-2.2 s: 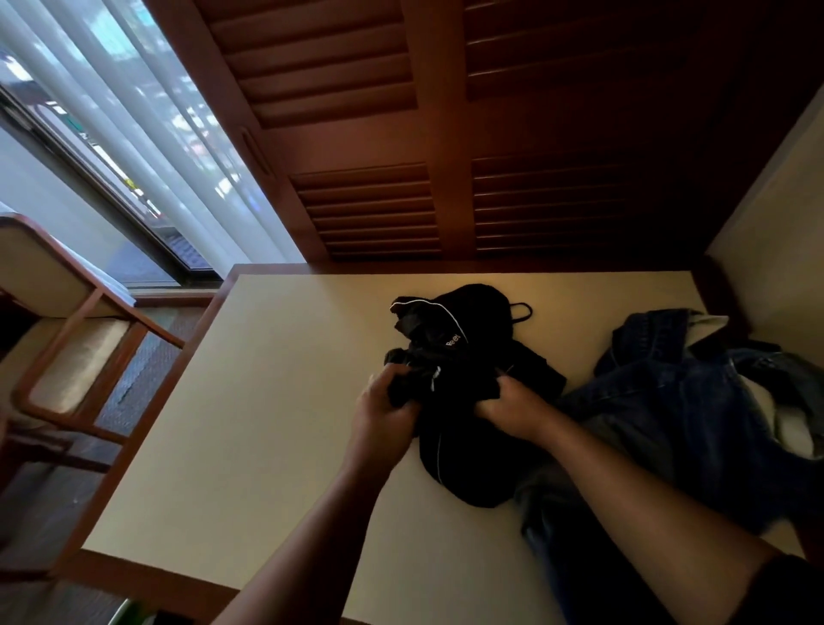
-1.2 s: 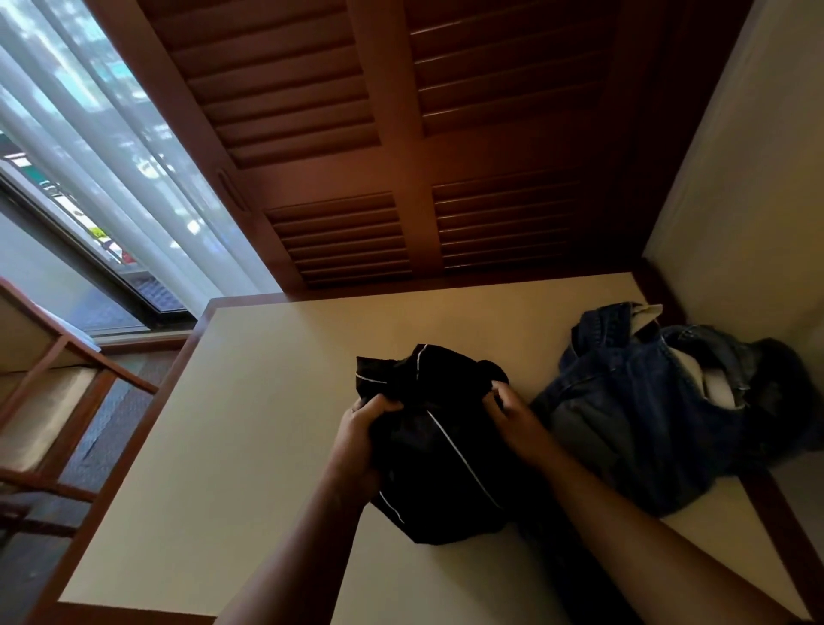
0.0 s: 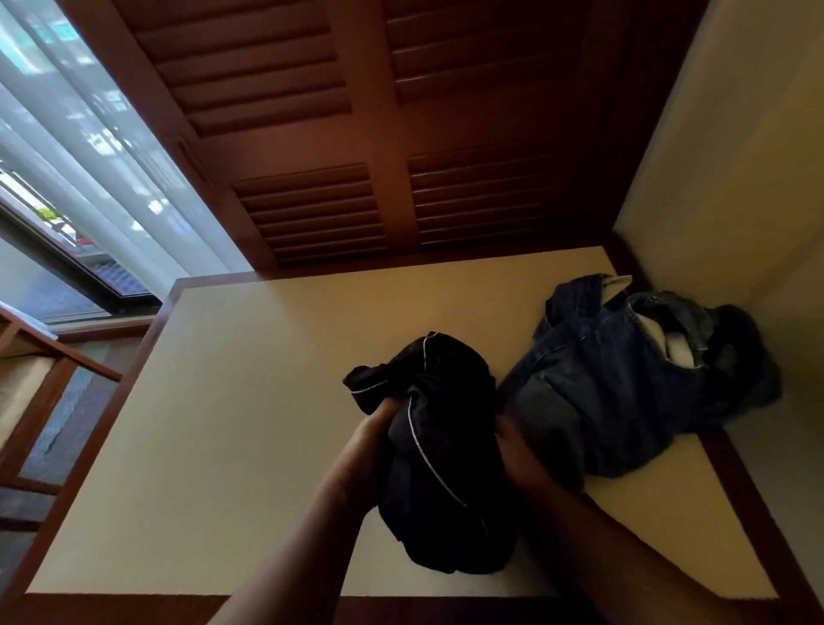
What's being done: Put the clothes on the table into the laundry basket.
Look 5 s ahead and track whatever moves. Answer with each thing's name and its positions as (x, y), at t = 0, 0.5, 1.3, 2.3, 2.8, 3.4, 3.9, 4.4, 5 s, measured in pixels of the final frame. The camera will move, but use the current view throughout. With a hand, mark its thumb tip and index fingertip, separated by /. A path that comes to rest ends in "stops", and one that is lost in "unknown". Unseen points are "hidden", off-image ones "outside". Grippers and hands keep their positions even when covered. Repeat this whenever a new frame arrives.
black garment with white piping: (440, 451) (496, 398) (492, 418) (411, 434) (219, 564) outside outside stops
blue jeans: (612, 387) (641, 372) (603, 425) (531, 414) (323, 458) outside outside outside outside
left hand: (411, 400)/(429, 417) (460, 358)/(485, 369) (475, 372)/(476, 381) (357, 409)/(386, 399) (68, 623)/(134, 573) outside outside outside outside
right hand: (461, 420)/(460, 414) (595, 361)/(625, 321) (598, 417)/(614, 390) (530, 403)/(522, 406) (275, 469)/(267, 446) outside outside outside outside

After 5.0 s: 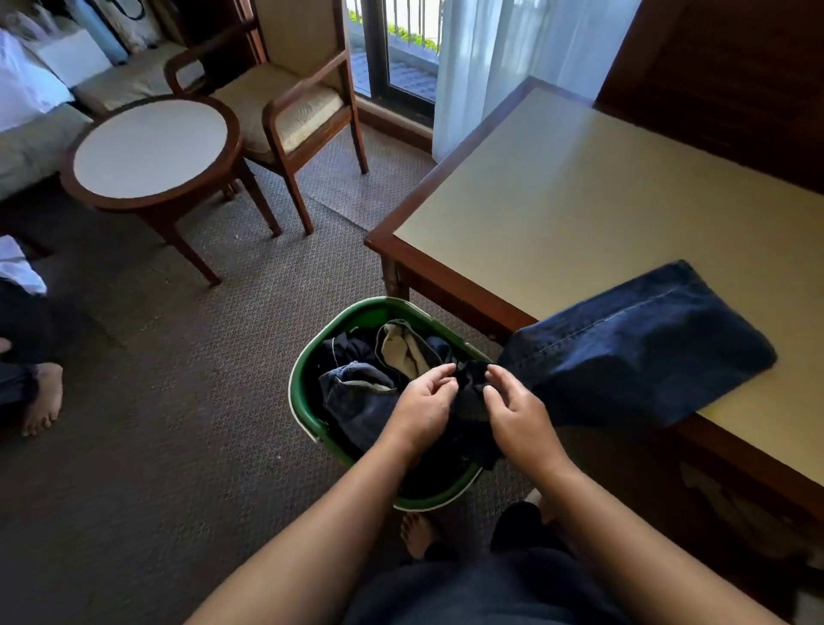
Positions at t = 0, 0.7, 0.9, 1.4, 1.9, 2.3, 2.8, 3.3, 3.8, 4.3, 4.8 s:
blue jeans: (444, 406) (489, 384) (489, 384) (541, 371) (475, 399) (426, 393) (414, 408) (423, 410) (420, 422) (432, 427) (416, 417)
left hand: (457, 385)/(459, 369) (638, 345)/(632, 323) (653, 378)/(626, 329) (636, 380)/(630, 378) (526, 370)/(524, 374) (441, 404)/(430, 403) (417, 428)/(408, 403) (437, 431)/(427, 410) (486, 456)/(478, 429) (462, 463)/(466, 429) (411, 419)/(414, 413)
right hand: (486, 388)/(488, 364) (696, 340)/(707, 337) (684, 359)/(721, 349) (665, 386)/(670, 365) (554, 369)/(553, 374) (462, 398)/(464, 395) (434, 429)/(433, 420) (490, 397)/(483, 395) (511, 445)/(509, 427) (483, 411)/(476, 415) (434, 386)/(437, 405)

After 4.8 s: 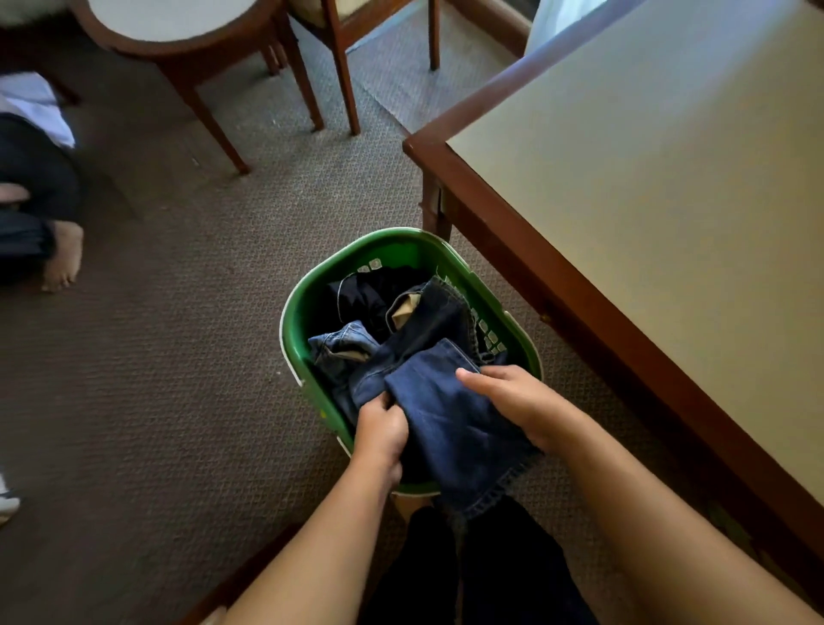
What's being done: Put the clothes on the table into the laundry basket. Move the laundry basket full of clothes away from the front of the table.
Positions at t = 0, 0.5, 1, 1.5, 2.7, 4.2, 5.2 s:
blue jeans: (425, 387) (411, 354) (424, 365) (420, 376) (416, 371) (414, 379) (414, 379)
left hand: (415, 395)/(421, 387) (419, 362)/(406, 357) (412, 365)/(367, 312) (410, 360)/(375, 331) (415, 401)/(397, 382) (392, 305)/(401, 260) (512, 265)/(553, 216)
right hand: (455, 369)/(452, 391) (430, 296)/(413, 296) (419, 361)/(387, 299) (417, 355)/(389, 314) (448, 403)/(432, 367) (417, 333)/(437, 281) (528, 336)/(594, 283)

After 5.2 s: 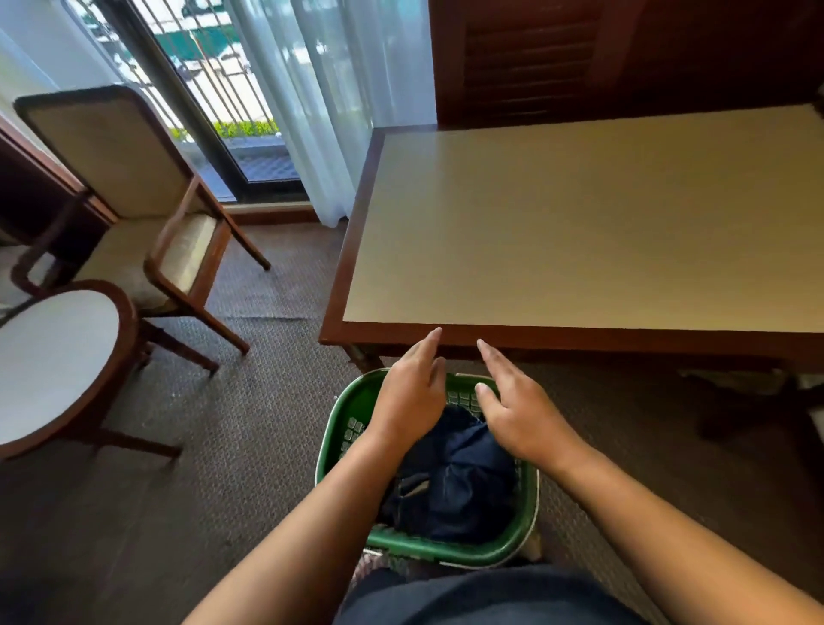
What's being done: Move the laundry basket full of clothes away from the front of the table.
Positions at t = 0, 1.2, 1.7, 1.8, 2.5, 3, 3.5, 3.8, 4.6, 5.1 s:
green laundry basket: (431, 466) (431, 466) (431, 466) (431, 466) (411, 490) (313, 504) (242, 480) (237, 463) (208, 402) (233, 362)
left hand: (441, 361)/(436, 325) (366, 453)/(361, 427) (360, 447)/(334, 415) (359, 443)/(332, 412) (321, 461)/(316, 456) (209, 469)/(214, 456) (156, 413)/(165, 408) (168, 387)/(166, 384) (194, 310)/(195, 310) (237, 282)/(241, 285)
right hand: (477, 385)/(479, 338) (458, 474)/(491, 457) (493, 469)/(536, 458) (497, 470)/(538, 456) (520, 507)/(530, 510) (423, 541)/(443, 552) (328, 552)/(357, 568) (310, 543)/(337, 563) (211, 508)/(222, 531) (222, 452)/(225, 462)

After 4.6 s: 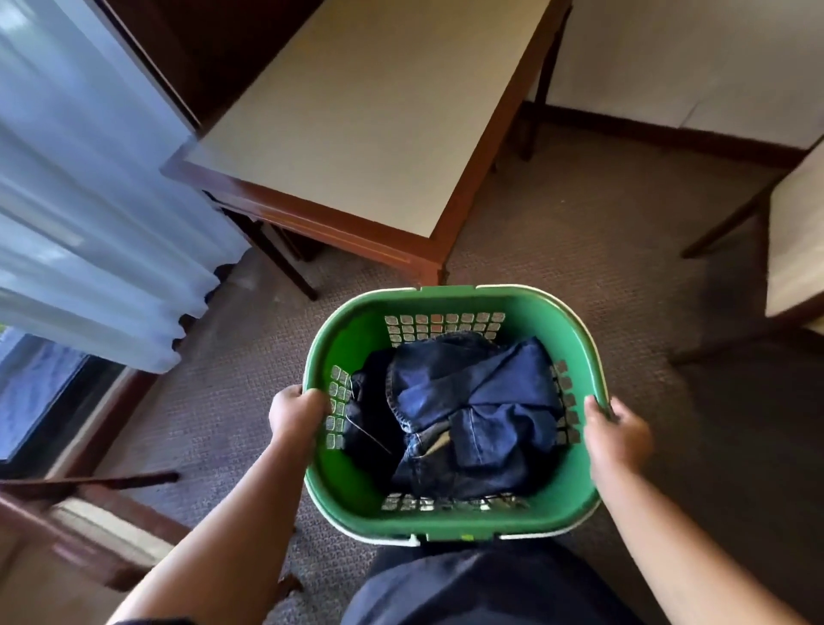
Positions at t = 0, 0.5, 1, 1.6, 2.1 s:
green laundry basket: (456, 415) (393, 406) (364, 370) (358, 359) (358, 358)
left hand: (323, 411)/(322, 412) (284, 380)/(285, 383) (285, 337)/(285, 338) (295, 334)/(281, 310) (324, 368)/(314, 336)
right hand: (591, 399)/(607, 404) (514, 413)/(518, 423) (456, 393)/(459, 401) (430, 385)/(462, 391) (425, 382)/(462, 380)

